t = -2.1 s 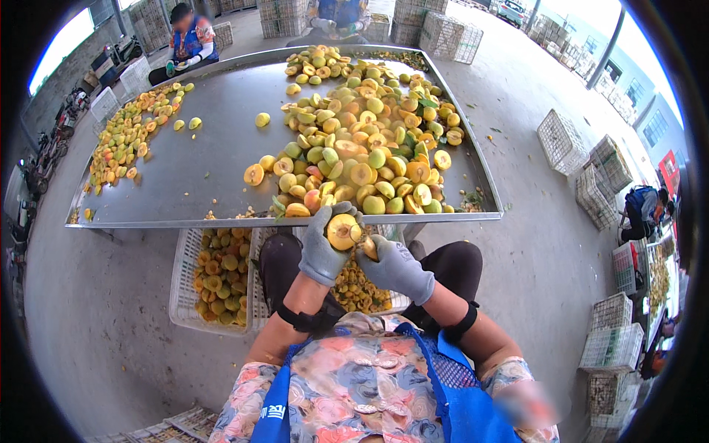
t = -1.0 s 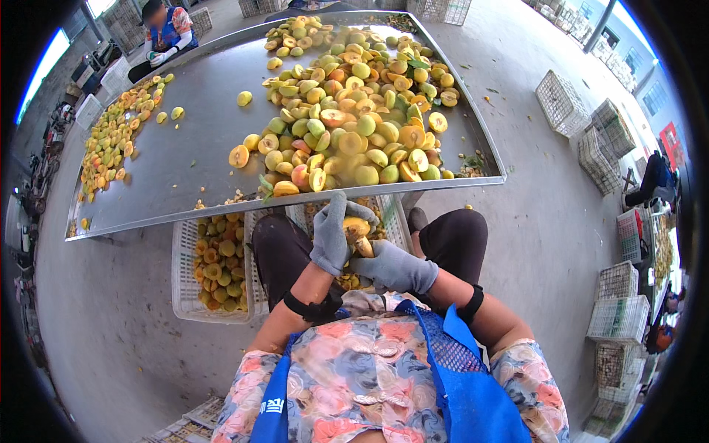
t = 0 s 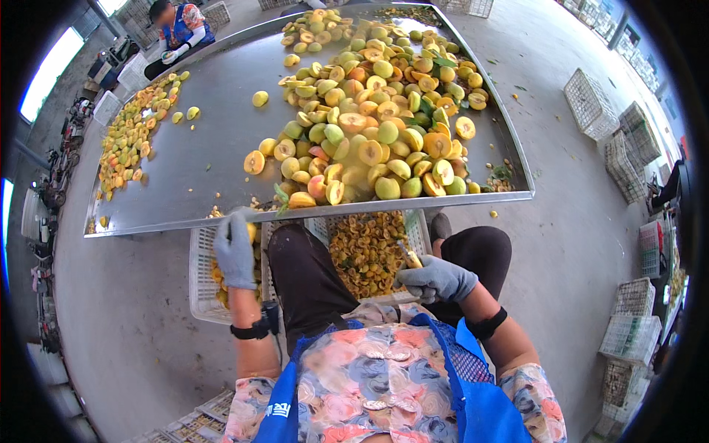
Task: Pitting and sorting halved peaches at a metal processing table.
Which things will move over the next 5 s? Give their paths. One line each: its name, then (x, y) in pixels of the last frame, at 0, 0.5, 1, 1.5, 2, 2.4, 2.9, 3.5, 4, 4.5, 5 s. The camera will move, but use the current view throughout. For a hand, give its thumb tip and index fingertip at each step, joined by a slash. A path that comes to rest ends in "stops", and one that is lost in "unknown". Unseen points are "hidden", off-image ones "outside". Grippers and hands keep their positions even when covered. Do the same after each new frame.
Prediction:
wooden-handled pitting knife: (411, 258) (401, 262) (407, 252) (415, 242) (392, 251) (383, 255) (391, 268) (385, 266) (382, 273) (399, 250) (397, 241)
yellow-green peach half: (290, 167) (290, 167) (290, 167) (301, 170) (342, 226) (365, 243) (376, 255) (371, 250) (375, 252) (329, 232) hidden
left hand: (236, 215)/(246, 214) (290, 198)/(288, 179) (272, 185)/(275, 176) (302, 159)/(297, 157) (314, 193)/(348, 196) (347, 225)/(367, 216) (352, 217)/(392, 236) (345, 209)/(379, 229) (364, 212)/(389, 243) (307, 202)/(339, 208) (296, 192)/(283, 180)
right hand: (400, 276)/(400, 286) (388, 278)/(399, 289) (392, 269)/(392, 277) (398, 256)/(398, 264) (380, 262)/(387, 265) (376, 267)/(382, 257) (378, 286)/(381, 281) (379, 284)/(387, 276) (374, 292)/(375, 292) (392, 269)/(391, 279) (383, 260)/(381, 267)

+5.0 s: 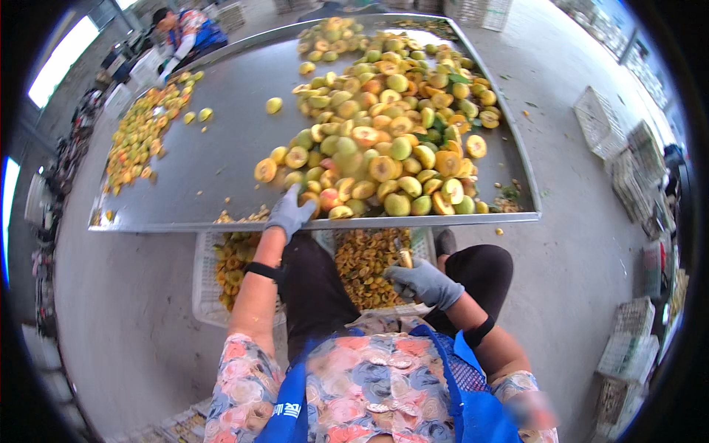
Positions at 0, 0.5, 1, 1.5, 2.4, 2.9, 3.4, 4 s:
wooden-handled pitting knife: (404, 257) (412, 264) (393, 265) (394, 269) (383, 276) (389, 280) (383, 280) (408, 266)
orange-yellow peach half: (309, 204) (294, 196) (365, 240) (376, 252) (380, 254) (386, 256) (382, 249) (252, 245)
left hand: (307, 202)/(295, 188) (286, 189)/(291, 188) (352, 233)/(367, 221) (359, 239)/(383, 232) (369, 232)/(392, 246) (373, 228)/(398, 248) (365, 224)/(386, 234) (235, 230)/(246, 229)
right hand: (390, 275)/(388, 281) (396, 278)/(395, 286) (379, 275)/(389, 274) (385, 280)/(395, 269) (368, 287)/(369, 279) (383, 312)/(374, 310) (371, 303)/(373, 308) (408, 273)/(411, 264)

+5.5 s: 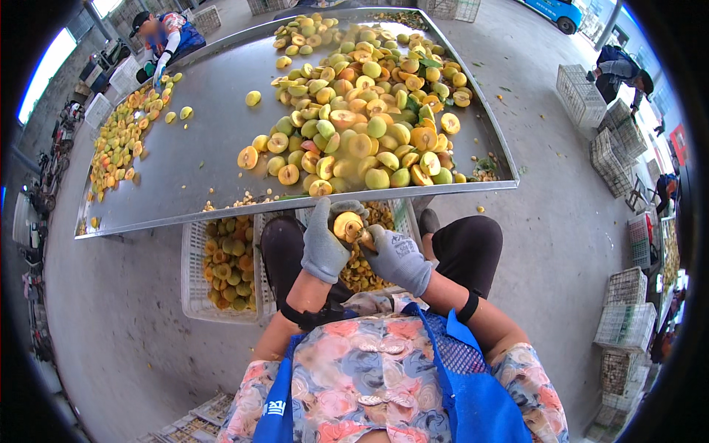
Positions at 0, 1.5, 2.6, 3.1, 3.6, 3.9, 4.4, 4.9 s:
wooden-handled pitting knife: (367, 238) (371, 265) (391, 229) (373, 234) (373, 251) (372, 254) (371, 264) (370, 266)
red-blushed peach half: (348, 226) (297, 241) hidden hidden hidden hidden hidden hidden
yellow peach half: (320, 188) (320, 188) (322, 219) (359, 232) (348, 240) (355, 247) stops
left hand: (322, 200)/(352, 206) (273, 209)/(288, 229) (292, 194)/(317, 191) (353, 220)/(359, 205) (321, 205)/(357, 217) (334, 209)/(368, 230) (336, 214)/(370, 240) (337, 210)/(368, 243)
right hand: (363, 249)/(371, 236) (364, 284)/(366, 284) (375, 233)/(381, 231) (359, 242)/(367, 232) (369, 260)/(378, 247) (373, 267)/(379, 252) (363, 279)/(369, 274) (360, 286)/(368, 293)

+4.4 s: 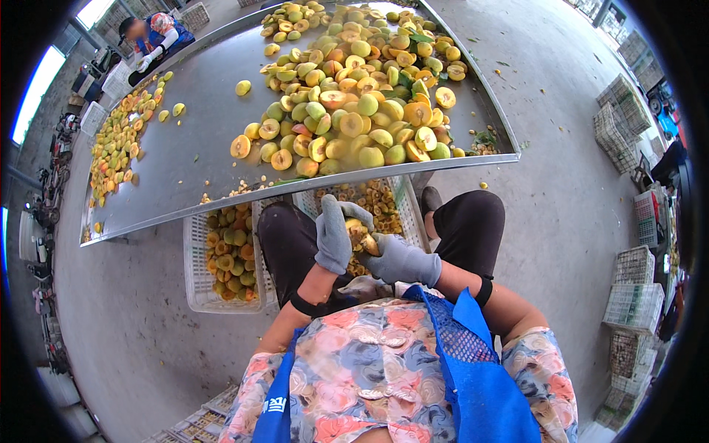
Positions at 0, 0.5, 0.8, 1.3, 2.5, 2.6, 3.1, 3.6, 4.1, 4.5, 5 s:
wooden-handled pitting knife: (369, 245) (367, 247) (370, 248) (374, 247) (387, 225) (386, 225) (361, 228) (368, 236) (359, 239) (359, 242) (370, 243)
yellow peach half: (354, 230) (351, 231) (355, 230) (331, 213) hidden hidden hidden hidden hidden hidden hidden
orange-yellow peach half: (281, 159) (281, 159) (281, 159) (281, 159) (294, 186) (298, 191) (337, 222) (347, 225) (342, 225) (347, 224) (353, 224)
left hand: (327, 195)/(365, 220) (329, 191)/(364, 223) (340, 192)/(367, 227) (298, 184)/(332, 197) (274, 167)/(293, 164) (276, 171)/(297, 166) (309, 191)/(348, 201) (320, 188)/(359, 206) (314, 190)/(347, 214) (316, 192)/(349, 210) (333, 187)/(361, 221)
right hand: (361, 261)/(368, 255) (358, 268)/(367, 275) (360, 266)/(372, 269) (371, 253)/(380, 244) (379, 233)/(388, 230) (376, 232)/(385, 228) (360, 242)/(367, 227) (365, 252)/(372, 238) (351, 259)/(357, 257) (351, 257)/(359, 256) (367, 262)/(383, 269)

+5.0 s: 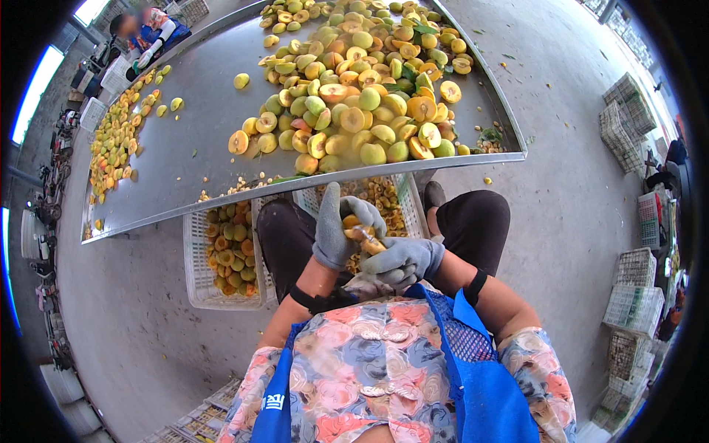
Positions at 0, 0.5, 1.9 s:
wooden-handled pitting knife: (372, 245) (387, 206) (366, 228)
blushed yellow peach half: (306, 164) (306, 164) (349, 218)
left hand: (335, 186)/(364, 223) (292, 163)/(283, 160) (331, 200)/(354, 194)
right hand: (369, 265)/(385, 272) (375, 222)/(372, 234) (363, 245)/(371, 226)

